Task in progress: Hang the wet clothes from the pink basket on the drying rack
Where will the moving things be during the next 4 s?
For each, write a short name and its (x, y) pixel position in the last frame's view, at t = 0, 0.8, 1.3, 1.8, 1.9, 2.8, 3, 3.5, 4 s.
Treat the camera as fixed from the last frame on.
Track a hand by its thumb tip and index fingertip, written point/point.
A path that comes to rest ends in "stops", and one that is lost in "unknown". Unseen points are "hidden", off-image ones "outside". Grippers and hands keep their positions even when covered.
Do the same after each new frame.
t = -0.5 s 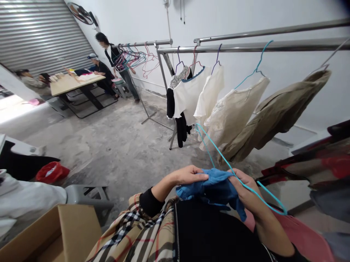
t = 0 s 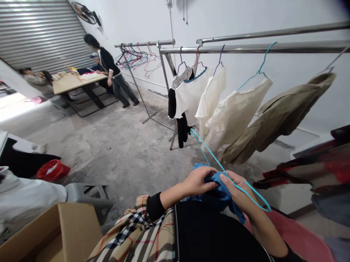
blue garment: (214, 191) (220, 190) (214, 180) (194, 173) (194, 172) (203, 175) (205, 181) (203, 173) (209, 177)
turquoise wire hanger: (227, 176) (237, 172) (231, 164) (250, 185) (246, 192) (224, 179) (224, 183) (228, 163) (239, 172)
left hand: (217, 187)/(218, 175) (210, 170)/(209, 171) (207, 164)/(206, 168) (197, 151)/(196, 155) (196, 150)/(197, 152) (204, 173)/(208, 166) (207, 174)/(208, 165) (200, 161)/(200, 158) (205, 167)/(204, 162)
right hand: (220, 175)/(219, 183) (230, 169)/(227, 173) (227, 163)/(224, 165) (253, 182)/(242, 185) (250, 189)/(242, 194) (225, 177)/(219, 181) (225, 182)/(221, 187) (240, 178)/(243, 176) (221, 178)/(222, 171)

